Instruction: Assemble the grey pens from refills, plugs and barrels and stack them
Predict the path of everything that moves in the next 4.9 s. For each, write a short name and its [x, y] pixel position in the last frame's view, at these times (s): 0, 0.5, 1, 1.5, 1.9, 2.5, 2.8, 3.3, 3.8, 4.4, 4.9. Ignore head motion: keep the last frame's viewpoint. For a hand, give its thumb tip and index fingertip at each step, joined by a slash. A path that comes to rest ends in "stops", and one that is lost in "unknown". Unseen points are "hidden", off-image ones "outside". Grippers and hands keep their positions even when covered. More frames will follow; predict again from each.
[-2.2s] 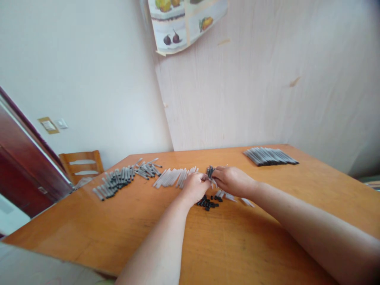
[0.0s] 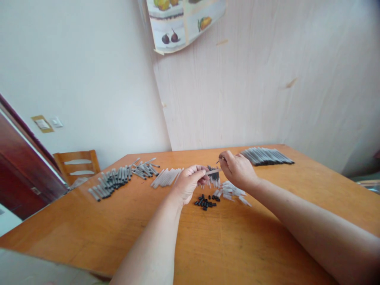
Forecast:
grey translucent pen barrel: [210, 173] [206, 168] [203, 172] [203, 173] [203, 176] [201, 177] [198, 177] [198, 176] [197, 176] [199, 176] [205, 176]
black ink refill: [220, 160] [216, 162] [221, 150] [218, 155] [211, 163] hidden hidden hidden hidden hidden hidden
small black end plug: hidden hidden hidden hidden hidden hidden hidden hidden [217, 195] [217, 180] [216, 167]
left hand: [206, 171]/[207, 172] [201, 166]/[202, 165] [208, 171]/[210, 166] [210, 173]/[213, 170] [208, 173]/[210, 173] [207, 171]/[208, 172] [205, 170]/[205, 171] [204, 170]/[203, 171] [204, 170]/[203, 170] [205, 171]/[205, 171] [209, 174]/[211, 176]
right hand: [223, 160]/[222, 159] [218, 162]/[217, 162] [228, 142]/[230, 144] [222, 148]/[224, 146] [214, 159]/[213, 155] [213, 165]/[207, 166] [220, 166]/[217, 166] [228, 191]/[225, 193] [225, 201]/[221, 201] [222, 184]/[220, 185] [220, 170]/[217, 168]

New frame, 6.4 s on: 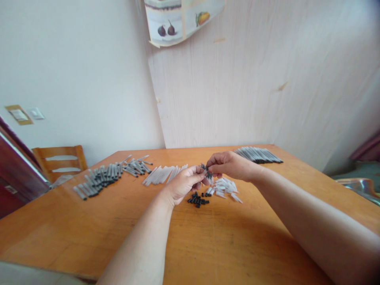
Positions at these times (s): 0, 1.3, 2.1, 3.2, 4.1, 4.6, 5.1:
small black end plug: [207, 167] [209, 164] [207, 164] [206, 163] [210, 160] [210, 159] [203, 156]
right hand: [210, 171]/[209, 171] [209, 165]/[211, 169] [208, 166]/[211, 170] [208, 165]/[210, 169] [210, 157]/[213, 163] [209, 158]/[212, 163] [214, 154]/[215, 159]

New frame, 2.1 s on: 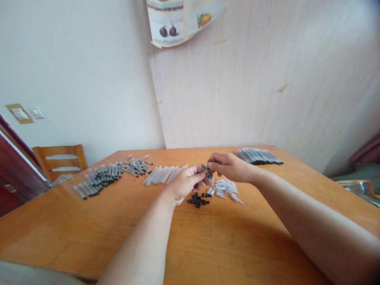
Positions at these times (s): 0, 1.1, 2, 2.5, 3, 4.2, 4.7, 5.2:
grey translucent pen barrel: [201, 172] [201, 171] [205, 171] [205, 170] [199, 169] [190, 166] [189, 166] [186, 165]
small black end plug: [207, 165] [206, 164] [211, 160] [210, 160] [204, 156] [190, 150] [187, 150] [184, 150]
left hand: [207, 173]/[208, 177] [205, 172]/[207, 174] [206, 171]/[209, 176] [209, 174]/[207, 178] [203, 169]/[202, 173] [194, 164]/[193, 166] [192, 164]/[191, 165] [190, 163]/[188, 164]
right hand: [209, 166]/[212, 171] [208, 165]/[210, 169] [211, 158]/[214, 163] [210, 158]/[213, 163] [215, 154]/[216, 159] [223, 193]/[222, 194] [220, 194]/[218, 196] [225, 176]/[221, 177]

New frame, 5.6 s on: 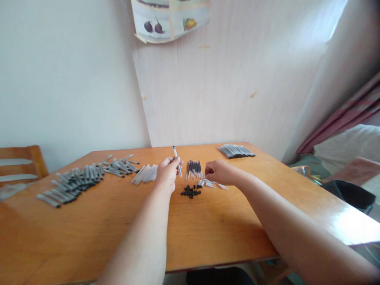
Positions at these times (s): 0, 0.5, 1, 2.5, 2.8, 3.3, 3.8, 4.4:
grey translucent pen barrel: [178, 161] [176, 161] [177, 161] [185, 160] stops
clear pen cap: hidden [208, 178] [207, 178] [199, 173] [199, 171] stops
left hand: [181, 158]/[179, 160] [180, 158]/[179, 160] [181, 158]/[179, 160] [188, 158]/[186, 160] [190, 158]/[187, 161] [192, 159]/[189, 161] [188, 158]/[185, 160] [188, 159]/[184, 160]
right hand: [211, 178]/[209, 178] [213, 180]/[209, 178] [211, 179]/[209, 179] [197, 173]/[200, 175] [198, 172]/[200, 175] [200, 172]/[202, 174] stops

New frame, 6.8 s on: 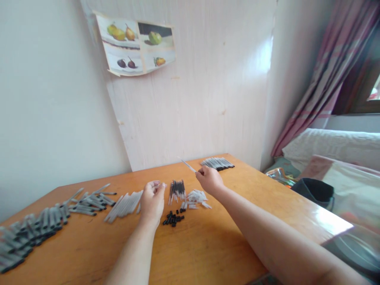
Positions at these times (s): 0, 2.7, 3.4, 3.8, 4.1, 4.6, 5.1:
grey translucent pen barrel: [193, 169] [206, 166] hidden hidden hidden hidden hidden
clear pen cap: [185, 163] [201, 164] hidden hidden hidden hidden hidden
left hand: [164, 183]/[159, 183] [153, 185]/[151, 185] [139, 190]/[137, 188] [139, 189]/[138, 187] [140, 189]/[139, 188] [143, 189]/[142, 188] [156, 193]/[159, 181]
right hand: [198, 174]/[200, 179] [208, 165]/[207, 167] [167, 194]/[163, 194] [165, 198]/[162, 198] [165, 195]/[166, 195] [167, 197]/[167, 191] [165, 191]/[167, 192]

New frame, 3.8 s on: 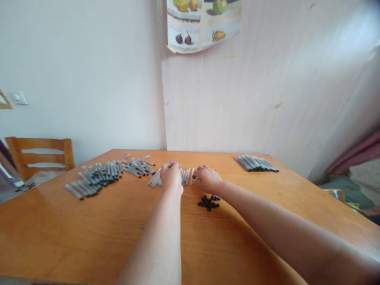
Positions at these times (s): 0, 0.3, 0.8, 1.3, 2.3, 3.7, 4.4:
grey translucent pen barrel: [192, 176] [192, 176] [192, 176] hidden hidden [190, 159] [206, 168]
black ink refill: hidden hidden hidden hidden [204, 179] [215, 168] [233, 168]
left hand: [179, 165]/[177, 163] [180, 165]/[178, 163] [181, 165]/[180, 164] [193, 173]/[197, 162] unknown
right hand: [198, 180]/[194, 179] [198, 177]/[198, 178] [199, 179]/[199, 174] [202, 173]/[203, 175] [205, 179]/[209, 180] [216, 169]/[213, 168] [239, 162]/[238, 161]

